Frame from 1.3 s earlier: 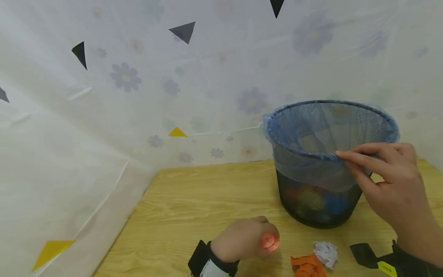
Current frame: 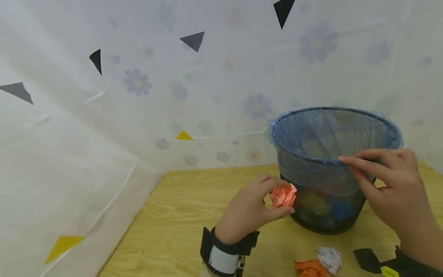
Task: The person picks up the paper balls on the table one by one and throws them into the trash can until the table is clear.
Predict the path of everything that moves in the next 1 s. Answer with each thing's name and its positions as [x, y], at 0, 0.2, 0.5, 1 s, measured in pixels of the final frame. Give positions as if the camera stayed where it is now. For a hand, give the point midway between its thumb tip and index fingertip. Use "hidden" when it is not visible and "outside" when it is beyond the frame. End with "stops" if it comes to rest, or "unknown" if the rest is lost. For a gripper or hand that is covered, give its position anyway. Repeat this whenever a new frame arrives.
pink paper ball: [283, 195] [281, 190] [282, 181] [288, 152]
left hand: [294, 200] [292, 193] [292, 182] [297, 156]

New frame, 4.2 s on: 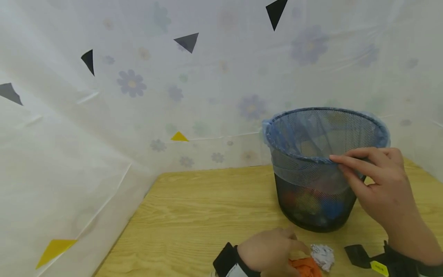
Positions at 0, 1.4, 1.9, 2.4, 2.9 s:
orange paper ball: [307, 268] [296, 260] [292, 244] [292, 218] [291, 201]

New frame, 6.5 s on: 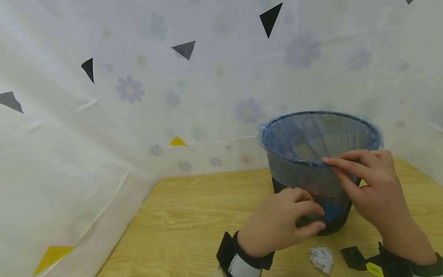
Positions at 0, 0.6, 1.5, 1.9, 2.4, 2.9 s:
white paper ball: [321, 259] [326, 261] [309, 229] [304, 216] [291, 183] [291, 138]

